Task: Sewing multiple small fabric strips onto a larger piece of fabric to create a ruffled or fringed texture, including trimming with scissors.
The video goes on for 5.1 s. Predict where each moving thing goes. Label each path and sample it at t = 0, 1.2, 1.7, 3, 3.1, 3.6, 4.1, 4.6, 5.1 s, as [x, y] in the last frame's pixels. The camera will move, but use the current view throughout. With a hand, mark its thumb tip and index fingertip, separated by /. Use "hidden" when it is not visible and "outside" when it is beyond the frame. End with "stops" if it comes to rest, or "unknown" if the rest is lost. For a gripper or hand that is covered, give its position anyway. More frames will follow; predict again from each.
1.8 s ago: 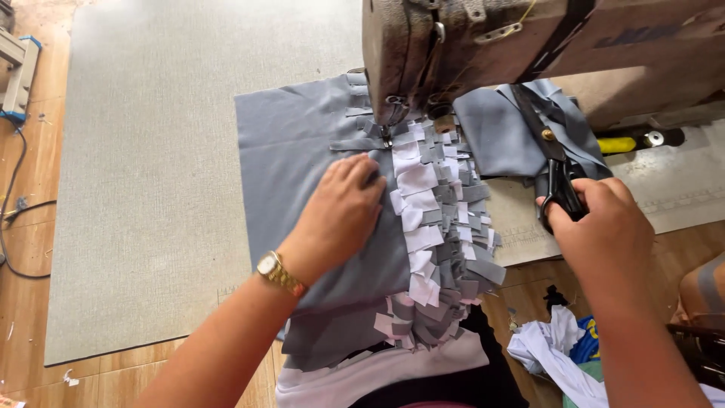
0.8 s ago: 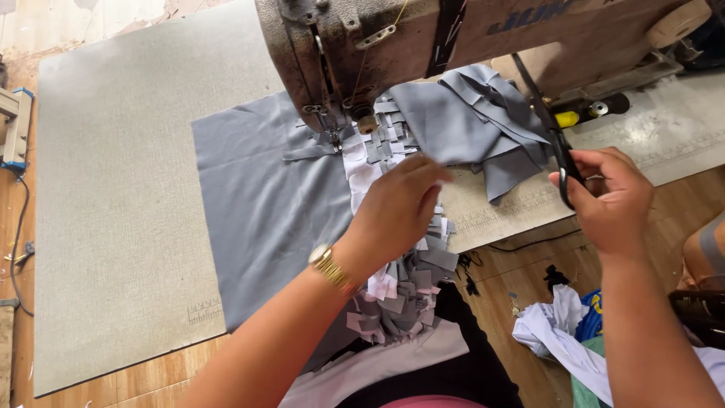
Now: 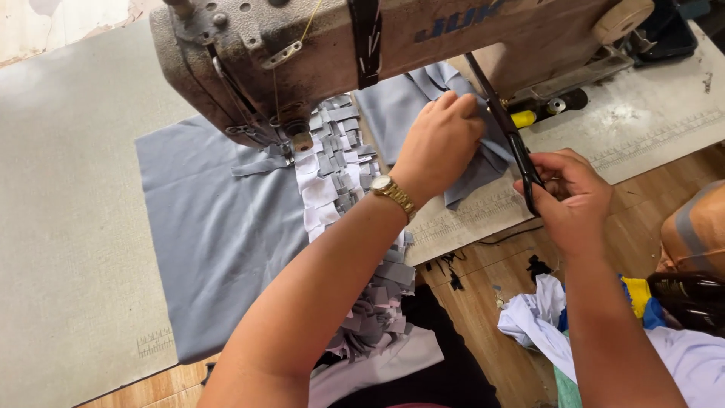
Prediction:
black tailor's scissors: [511, 134] [481, 134] [472, 136] stops
large gray fringed fabric: [272, 227] [272, 227] [272, 227] [289, 222] [286, 223] [284, 220] [280, 222] [278, 223] [273, 218]
gray fabric strip: hidden [199, 252] hidden [222, 194] [219, 190] [221, 187] [217, 188] [210, 186] [210, 181]
left hand: [478, 134]/[471, 144] [170, 243]/[186, 241] [238, 353]/[264, 344] [298, 234]/[264, 171] [304, 223]/[275, 164] [313, 229]/[286, 174] [306, 232]/[282, 173] [298, 232]/[280, 173] [295, 227]/[278, 167]
right hand: [517, 181]/[530, 160] [501, 182]/[509, 158] [290, 318]/[270, 301] [302, 168]/[307, 160] [302, 168]/[307, 156] [303, 162]/[323, 138] [316, 166]/[310, 159] [305, 191]/[293, 183] [306, 186]/[294, 180]

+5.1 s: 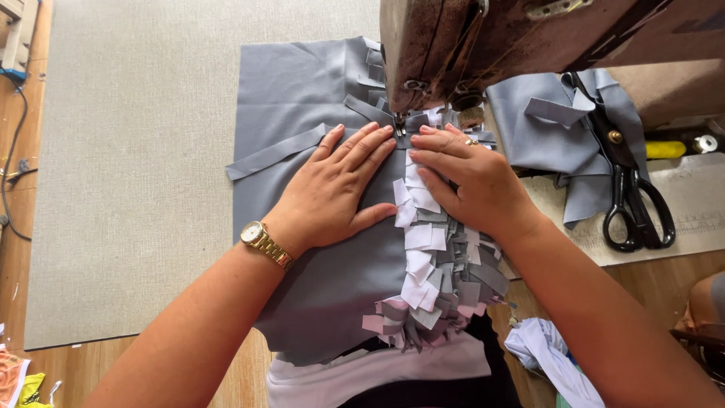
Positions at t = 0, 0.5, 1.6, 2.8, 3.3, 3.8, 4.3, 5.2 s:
black tailor's scissors: [621, 159] [621, 159] [581, 272] [422, 215] [495, 249] [611, 166] stops
gray fabric strip: [319, 135] [318, 131] [337, 125] [335, 134] [326, 128] [282, 163] [262, 175] [353, 283]
left hand: [399, 209]/[395, 139] [397, 201]/[393, 134] [325, 128]/[336, 121] [317, 142]/[337, 140] [312, 132]/[325, 127] [322, 229]/[299, 169] [314, 247]/[281, 192] [353, 248]/[374, 254]
right hand: [422, 168]/[411, 157] [422, 159]/[411, 147] [659, 355]/[606, 322] [458, 230]/[440, 267] [514, 294]/[520, 303] [594, 222]/[628, 213] [315, 274]/[323, 208] [390, 236]/[362, 204]

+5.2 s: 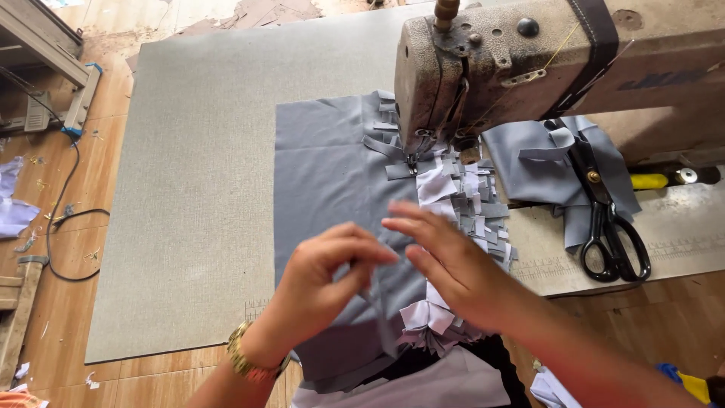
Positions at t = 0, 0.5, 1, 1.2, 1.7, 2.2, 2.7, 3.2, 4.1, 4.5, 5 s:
black tailor's scissors: [598, 194] [598, 194] [598, 194] [598, 194] [598, 194] [598, 194] [598, 194] [598, 194] [598, 194] [598, 194] [624, 217]
gray fabric strip: [378, 289] [345, 265] [369, 227] [392, 183] [397, 183] [361, 184] [348, 188] [350, 184] [347, 176] [369, 166] [360, 162]
left hand: [378, 260]/[396, 264] [345, 237]/[368, 230] [368, 228]/[394, 223] [375, 182]/[386, 178] [378, 190]/[380, 178] [400, 211]/[411, 187] [399, 213]/[409, 187] [398, 211]/[409, 182] [394, 202]/[406, 169] [343, 169]/[350, 170] [348, 161]/[354, 151]
right hand: [408, 251]/[383, 227] [430, 237]/[461, 186] [415, 226]/[414, 227] [429, 177]/[432, 176] [437, 169]/[441, 166] [438, 175]/[440, 174] [428, 203]/[421, 182] [428, 200]/[421, 180] [436, 186]/[423, 165] [617, 259]/[642, 236] [664, 272]/[648, 257]

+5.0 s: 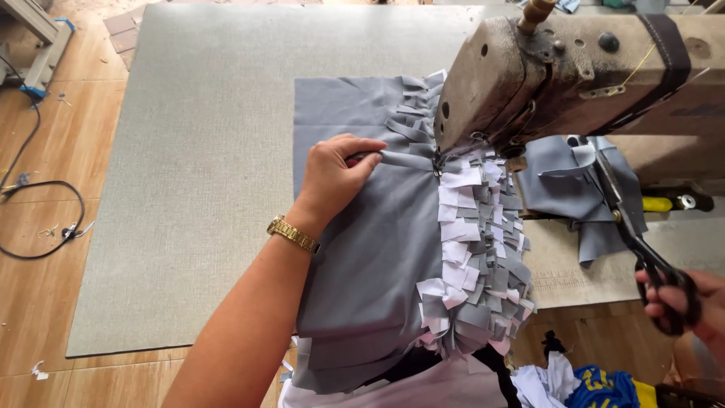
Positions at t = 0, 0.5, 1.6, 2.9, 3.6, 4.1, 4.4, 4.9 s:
black tailor's scissors: [630, 236] [480, 273] [565, 295] [597, 222] stops
large gray fringed fabric: [408, 219] [408, 219] [408, 219] [419, 255] [419, 228] [419, 227] [419, 225] [428, 212]
gray fabric strip: [391, 159] [381, 154] [373, 167] [361, 203] [366, 204] [367, 202] [365, 204] [447, 248]
left hand: [379, 156]/[386, 146] [365, 146]/[368, 139] [356, 151]/[371, 146] [378, 270]/[358, 221] [379, 273]/[362, 222] [383, 274]/[363, 221] [382, 274]/[362, 221] [433, 251]/[450, 230]
right hand: [662, 290]/[646, 276] [546, 296]/[494, 322] [586, 356]/[580, 330] [519, 379]/[511, 342] [427, 289]/[453, 235] [370, 278]/[380, 216] [444, 263]/[467, 204] [467, 214]/[419, 239]

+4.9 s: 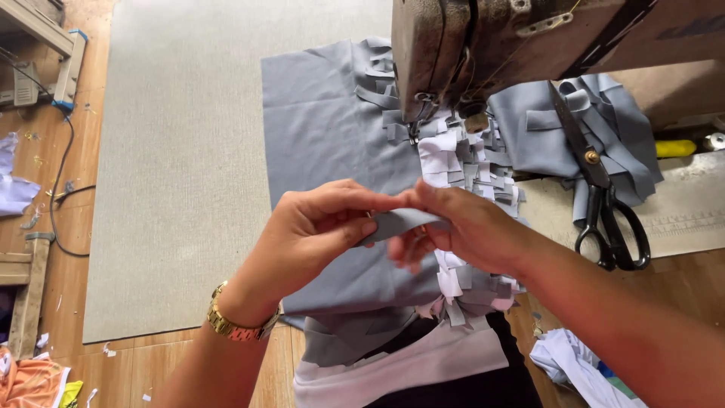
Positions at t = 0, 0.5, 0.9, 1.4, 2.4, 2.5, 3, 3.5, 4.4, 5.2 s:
gray fabric strip: [399, 221] [400, 155] [397, 148] [409, 151] [424, 149] [424, 146] [414, 148] [414, 131] [414, 131] [414, 121]
left hand: [375, 226]/[391, 202] [366, 154]/[371, 139] [358, 145]/[363, 133] [371, 154]/[372, 147] [399, 185]/[410, 161] [399, 187]/[411, 160] [401, 186]/[410, 158] [399, 187]/[407, 151] [392, 190]/[405, 154] [390, 181]/[403, 142]
right hand: [422, 182]/[379, 213] [434, 152]/[440, 146] [441, 143]/[440, 141] [453, 141]/[449, 141] [458, 141]/[465, 133] [454, 132]/[467, 127] [423, 171]/[416, 159] [427, 171]/[417, 152] [432, 170]/[427, 149] [435, 159]/[437, 130]

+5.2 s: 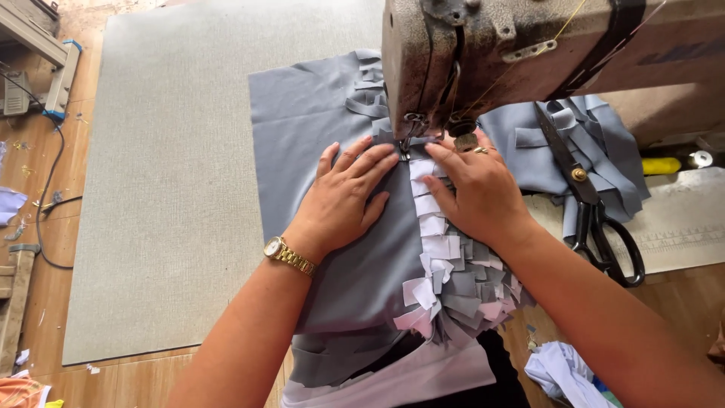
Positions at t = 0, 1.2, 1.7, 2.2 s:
black tailor's scissors: [586, 193] [631, 198] [585, 192] [585, 192]
large gray fringed fabric: [383, 198] [402, 221] [394, 212] [407, 220]
left hand: [382, 198]/[395, 160] [511, 398]/[521, 324] [408, 296]/[397, 241] [468, 331]/[458, 264]
right hand: [427, 176]/[428, 148] [619, 262]/[624, 244] [632, 208]/[646, 188] outside

